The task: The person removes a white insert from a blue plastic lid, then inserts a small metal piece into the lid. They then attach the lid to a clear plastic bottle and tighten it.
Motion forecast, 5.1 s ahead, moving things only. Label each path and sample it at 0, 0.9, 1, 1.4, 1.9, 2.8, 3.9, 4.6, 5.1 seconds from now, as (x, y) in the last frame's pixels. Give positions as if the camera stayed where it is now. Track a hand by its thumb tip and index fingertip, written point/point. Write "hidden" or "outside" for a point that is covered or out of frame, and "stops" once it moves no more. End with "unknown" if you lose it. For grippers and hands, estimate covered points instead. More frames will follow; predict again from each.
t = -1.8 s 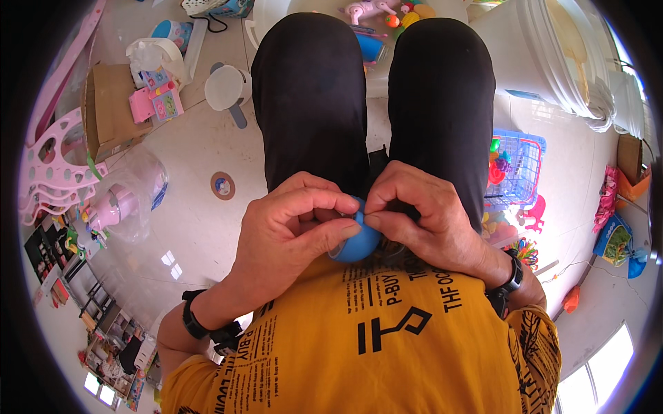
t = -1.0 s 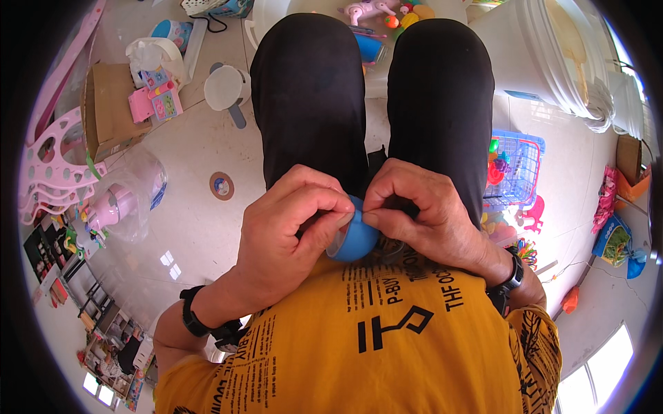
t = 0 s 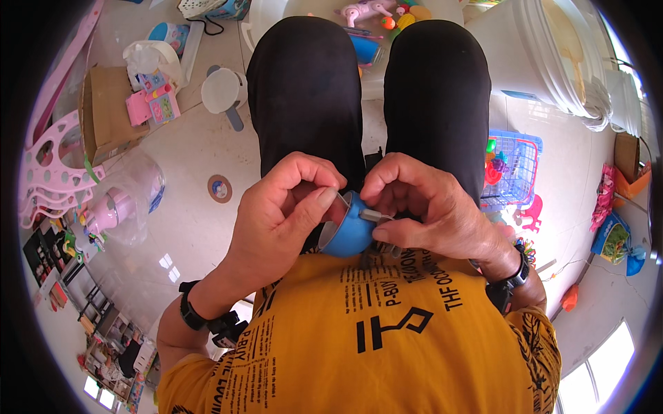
blue domed plastic lid: (347, 230) (355, 227) (356, 227) (356, 226) (356, 215) (353, 224) (349, 213) (355, 216) (349, 211)
grey lanyard strap: (374, 215) (386, 182) (387, 180) (394, 181) (388, 172) (376, 187) (378, 178) (387, 180) (382, 209)
left hand: (329, 192)/(333, 185) (348, 183)/(357, 177) (349, 184)/(357, 180) (351, 186)/(363, 174) (344, 176)/(344, 175) (348, 174)/(345, 172) (352, 173)/(348, 168) (361, 191)/(362, 163) (355, 191)/(368, 169)
right hand: (374, 225)/(370, 202) (369, 197)/(363, 194) (368, 195)/(361, 193) (374, 189)/(369, 187) (367, 179)/(368, 175) (365, 199)/(364, 185) (370, 183)/(374, 166) (376, 184)/(381, 173) (379, 195)/(378, 188)

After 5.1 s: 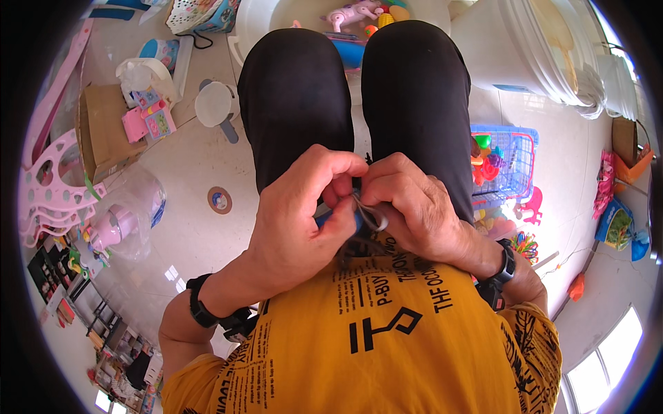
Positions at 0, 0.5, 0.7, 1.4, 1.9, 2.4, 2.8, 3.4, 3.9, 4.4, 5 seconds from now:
blue domed plastic lid: (340, 219) (342, 227) (341, 229) (333, 233) (333, 230) (331, 231) (342, 233) (333, 232) (333, 229) (338, 232) (339, 223)
grey lanyard strap: (372, 215) (370, 199) (360, 219) (353, 220) (343, 217) (344, 220) (341, 214) (338, 213) (344, 210) (338, 210) (344, 180)
left hand: (345, 199)/(355, 177) (334, 200)/(348, 187) (335, 207)/(339, 188) (334, 209)/(342, 188) (326, 201)/(337, 172) (325, 204)/(334, 175) (331, 200)/(337, 177) (324, 198)/(331, 178) (323, 196)/(325, 181) (321, 195)/(333, 184) (320, 197)/(327, 182)
right hand: (370, 202)/(367, 195) (366, 198)/(364, 188) (360, 207)/(352, 190) (355, 204)/(354, 194) (354, 199)/(353, 194) (353, 199)/(347, 194) (356, 206)/(357, 197) (348, 195)/(346, 196) (346, 195)/(342, 184) (355, 190)/(352, 184) (359, 166)/(355, 168)

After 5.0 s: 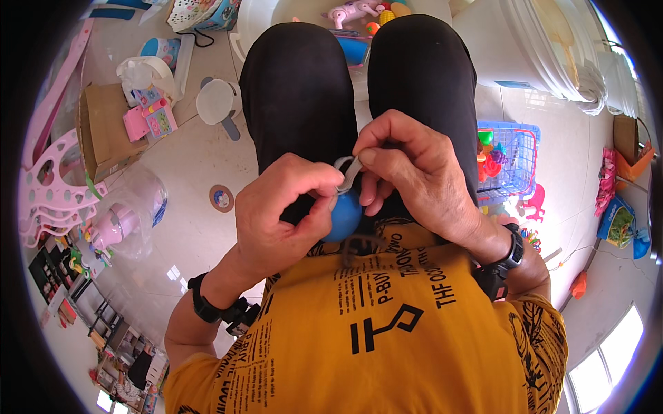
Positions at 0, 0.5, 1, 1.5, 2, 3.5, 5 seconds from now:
blue domed plastic lid: (343, 216) (351, 221) (362, 219) (362, 216) (375, 205) hidden hidden
clear bottle with blue sleeve: (352, 50) (352, 50) (352, 50) (352, 50) (352, 50) (350, 43) outside
grey lanyard strap: (348, 173) (380, 194) (411, 215) (421, 223) (423, 216) outside outside
left hand: (324, 191)/(331, 175) (350, 219)/(354, 180) (367, 233)/(363, 217) (371, 255)/(376, 238) (381, 258)/(408, 255) (341, 38)/(345, 29) outside
right hand: (363, 159)/(359, 161) (403, 192)/(395, 184) (419, 224)/(413, 205) (406, 241)/(404, 230) (494, 212)/(420, 117) unknown

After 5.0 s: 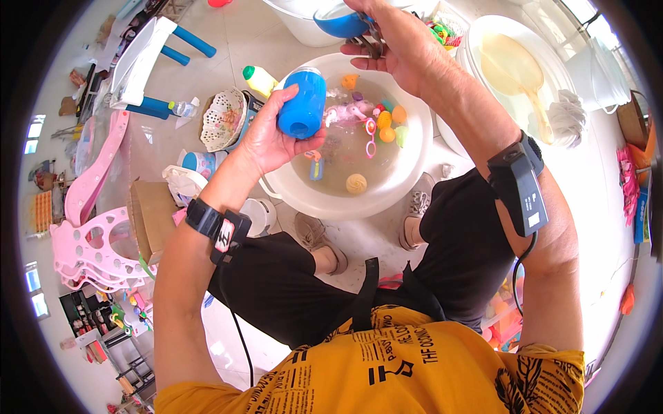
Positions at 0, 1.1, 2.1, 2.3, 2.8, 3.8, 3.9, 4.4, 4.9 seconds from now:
blue domed plastic lid: (343, 21) (353, 37) outside outside outside (317, 7) (314, 15) (287, 50) (306, 58)
clear bottle with blue sleeve: (302, 102) (329, 102) (322, 81) (321, 82) (312, 96) (286, 74) (289, 75) (293, 94) (304, 102)
grey lanyard strap: (375, 39) (378, 56) (376, 16) (394, 11) hidden hidden hidden (340, 30) (348, 33)
left hand: (292, 82)/(318, 105) (300, 65)/(349, 104) (340, 113)/(303, 59) (336, 112)/(291, 47) (327, 116)/(285, 48) (313, 106)/(263, 52) (311, 105)/(264, 54) (312, 115)/(272, 63) (318, 130)/(293, 73)
right hand: outside/(340, 16) (354, 16)/(360, 35) outside outside outside (315, 32)/outside (312, 50)/outside (314, 61)/outside (320, 92)/(305, 25)

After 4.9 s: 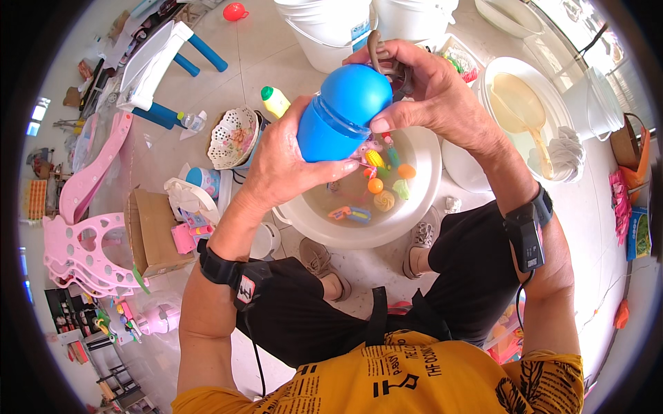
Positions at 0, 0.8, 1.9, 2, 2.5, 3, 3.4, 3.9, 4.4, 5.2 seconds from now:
blue domed plastic lid: (357, 92) (359, 103) (358, 104) (361, 107) (358, 121) (361, 120) (340, 98) (337, 83) (351, 80) (343, 90)
clear bottle with blue sleeve: (330, 131) (328, 156) (333, 139) (334, 141) (316, 175) (326, 167) (315, 154) (315, 146) (324, 150) (334, 133)
grey lanyard strap: (400, 75) (393, 81) hidden hidden (396, 99) (401, 135) (381, 88) (358, 49) (371, 48) (397, 56)
left hand: (356, 163)/(331, 102) (345, 174)/(348, 122) (352, 170)/(339, 118) (351, 171)/(336, 118) (309, 177)/(354, 165) (342, 176)/(352, 143) (329, 153)/(337, 126) (286, 95)/(356, 129) (285, 90)/(371, 134) (355, 156)/(318, 106)
right hand: (371, 128)/(356, 58) (369, 133)/(355, 74) (361, 112)/(374, 89) (358, 117)/(374, 95) (383, 151)/(351, 93) (365, 107)/(361, 97) (354, 106)/(363, 104) (369, 67)/(339, 89) (386, 47)/(330, 73) (369, 65)/(354, 78)

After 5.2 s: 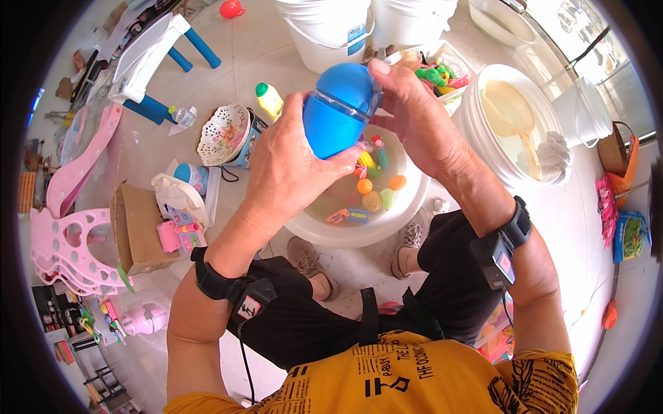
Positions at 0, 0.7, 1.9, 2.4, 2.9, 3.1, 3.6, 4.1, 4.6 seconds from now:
blue domed plastic lid: (347, 85) (374, 88) (369, 104) (362, 112) (370, 85) (371, 92) (371, 95) (358, 84) (359, 93)
clear bottle with blue sleeve: (334, 127) (340, 161) (340, 161) (347, 141) (334, 155) (342, 159) (350, 159) (339, 146) (331, 133)
grey lanyard strap: (406, 54) (429, 63) (409, 69) (407, 84) (376, 54) (377, 61) (385, 60) (357, 57) (369, 61)
left hand: (354, 151)/(319, 100) (355, 173)/(361, 129) (352, 143)/(362, 146) (362, 165)/(327, 121) (302, 111)/(380, 142) (328, 121)/(376, 145) (352, 129)/(376, 141) (361, 149)/(357, 121) (364, 155)/(333, 98)
right hand: (377, 61)/(357, 75) (371, 109)/(344, 68) (358, 79)/(353, 110) (355, 78)/(356, 111) (407, 49)/(330, 60) (379, 63)/(337, 78) (372, 65)/(344, 83) (374, 71)/(349, 73) (345, 111)/(344, 72)

